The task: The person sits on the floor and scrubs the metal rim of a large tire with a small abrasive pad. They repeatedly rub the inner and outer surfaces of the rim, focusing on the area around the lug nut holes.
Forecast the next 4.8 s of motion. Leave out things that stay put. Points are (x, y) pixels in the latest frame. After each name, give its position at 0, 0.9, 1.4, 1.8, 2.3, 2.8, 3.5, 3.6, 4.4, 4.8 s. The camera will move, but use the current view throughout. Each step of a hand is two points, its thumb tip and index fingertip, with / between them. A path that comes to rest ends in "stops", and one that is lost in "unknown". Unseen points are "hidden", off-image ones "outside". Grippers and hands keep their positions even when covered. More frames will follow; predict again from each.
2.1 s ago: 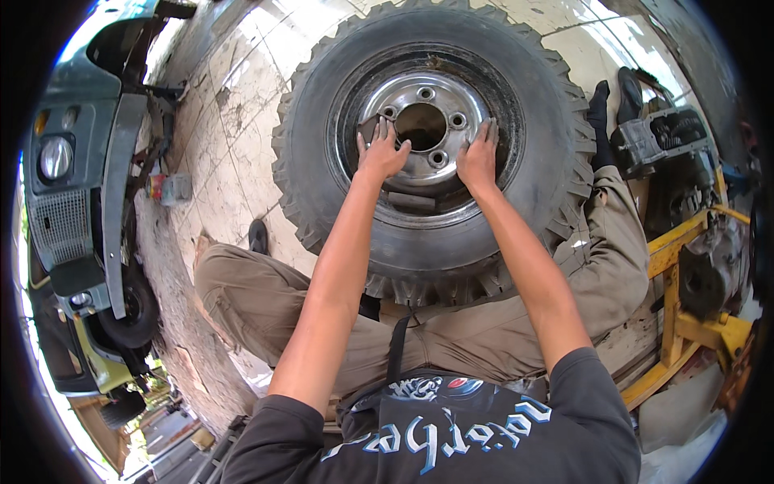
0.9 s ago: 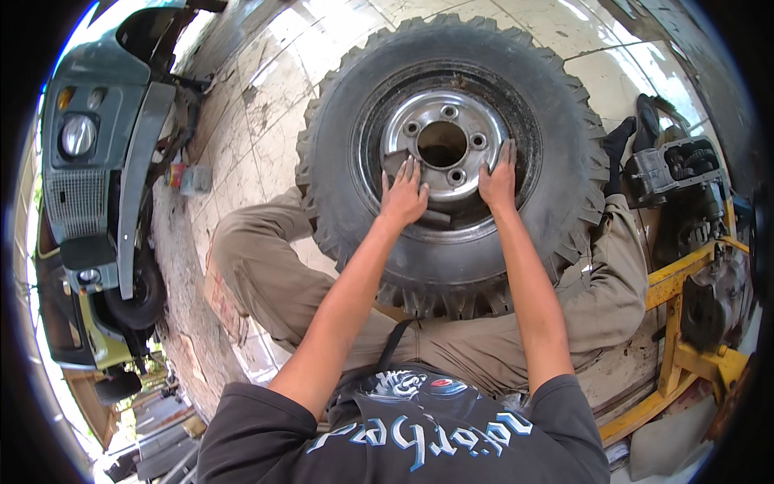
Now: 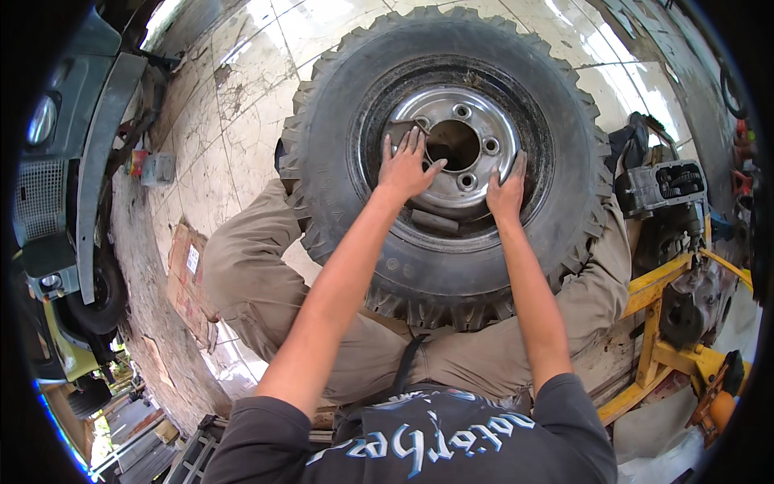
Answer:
small dark abrasive pad: (403, 132) (408, 154) (404, 147) (400, 136) (403, 149) (400, 143) (404, 139) (400, 129) (405, 145) (404, 141)
left hand: (443, 165)/(416, 132) (453, 188)/(426, 153) (452, 171)/(420, 143) (446, 166)/(418, 136) (455, 182)/(421, 146) (446, 174)/(420, 140) (431, 172)/(422, 138) (429, 171)/(419, 138) (427, 183)/(420, 154) (422, 169)/(419, 151)

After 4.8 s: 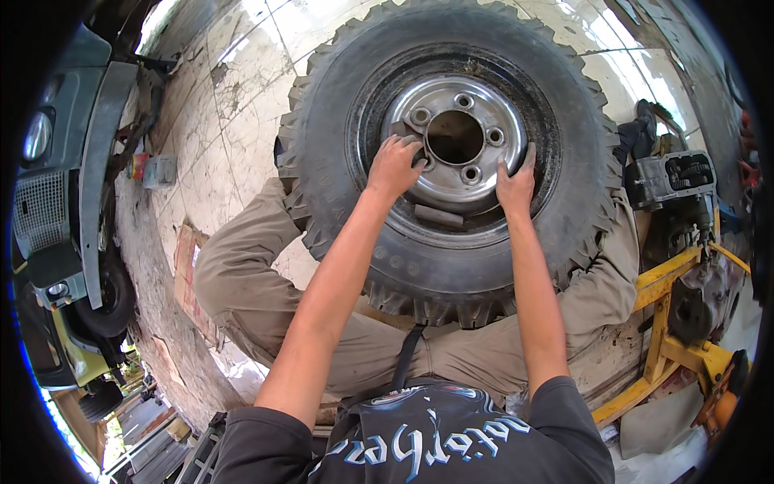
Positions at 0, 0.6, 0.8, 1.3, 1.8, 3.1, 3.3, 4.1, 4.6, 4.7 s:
left hand: (424, 162)/(419, 144) (426, 155)/(417, 123) (429, 159)/(417, 125) (446, 161)/(418, 123) (447, 173)/(420, 134) (459, 184)/(423, 138) (456, 168)/(421, 125) (460, 171)/(421, 126) (463, 183)/(426, 136) (462, 174)/(424, 129)

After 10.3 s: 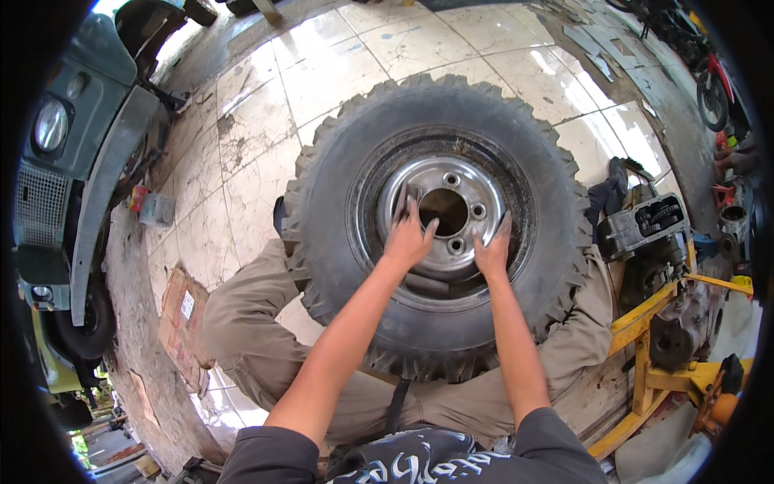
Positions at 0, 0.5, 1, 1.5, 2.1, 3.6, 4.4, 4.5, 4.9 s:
small dark abrasive pad: (406, 200) (405, 210) (409, 199) (406, 210) (407, 210) (407, 197) (407, 217) (407, 202) (404, 198)
left hand: (439, 228)/(408, 203) (443, 243)/(412, 209) (448, 247)/(415, 203) (449, 257)/(420, 210) (452, 256)/(422, 211) (452, 241)/(412, 201) (453, 261)/(422, 215) (456, 250)/(421, 206) (455, 244)/(420, 200)

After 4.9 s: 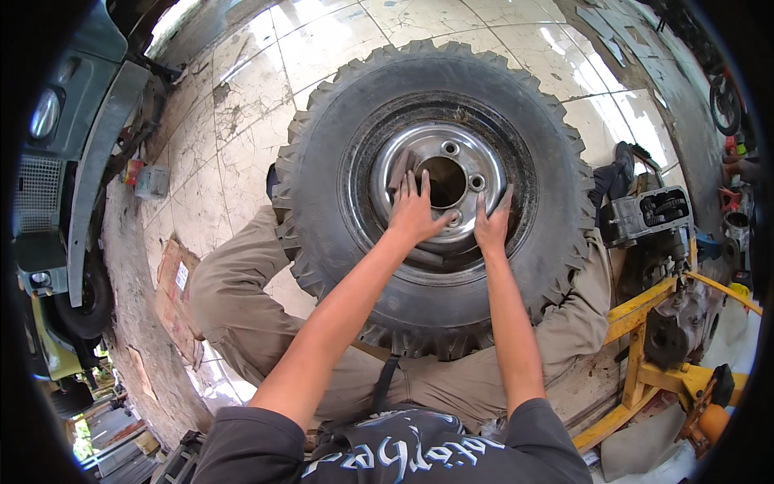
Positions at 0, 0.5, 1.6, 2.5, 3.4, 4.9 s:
small dark abrasive pad: (403, 168) (406, 189) (452, 206) (487, 236) (481, 226) (431, 181)
left hand: (454, 218)/(419, 171) (446, 228)/(416, 183) (442, 207)/(443, 193) (411, 214)/(410, 192) (421, 195)/(406, 197) (385, 153)/(381, 139)
right hand: (480, 197)/(511, 186) (475, 198)/(511, 187) (477, 205)/(491, 193) (489, 220)/(497, 217) (467, 223)/(473, 217) (447, 194)/(432, 181)

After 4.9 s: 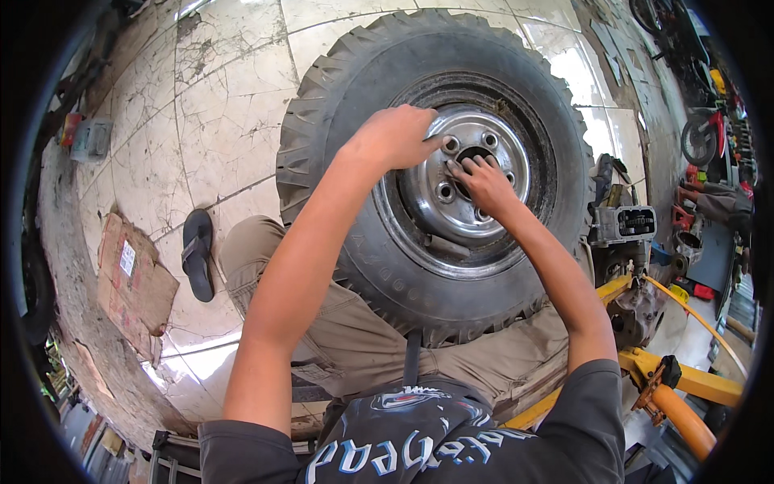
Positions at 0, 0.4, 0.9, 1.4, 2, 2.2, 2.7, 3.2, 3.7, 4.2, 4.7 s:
small dark abrasive pad: (455, 167) (446, 174) (445, 181) (450, 158) (444, 175) (443, 174) (441, 150) (451, 194) (502, 255) (461, 208) (463, 173)
left hand: (443, 140)/(430, 118) (446, 144)/(433, 122) (444, 153)/(429, 132) (454, 159)/(443, 135) (443, 153)/(434, 131) (440, 151)/(429, 128) (445, 142)/(435, 118) (439, 155)/(439, 126) (452, 197)/(442, 175) (436, 176)/(423, 155) (427, 151)/(413, 130)
right hand: (470, 183)/(455, 166) (451, 189)/(447, 173) (446, 190)/(448, 175) (445, 182)/(446, 172) (440, 190)/(439, 181) (448, 189)/(441, 175) (452, 179)/(441, 166) (462, 201)/(457, 191) (492, 250)/(495, 241) (453, 212)/(456, 202) (449, 188)/(446, 176)

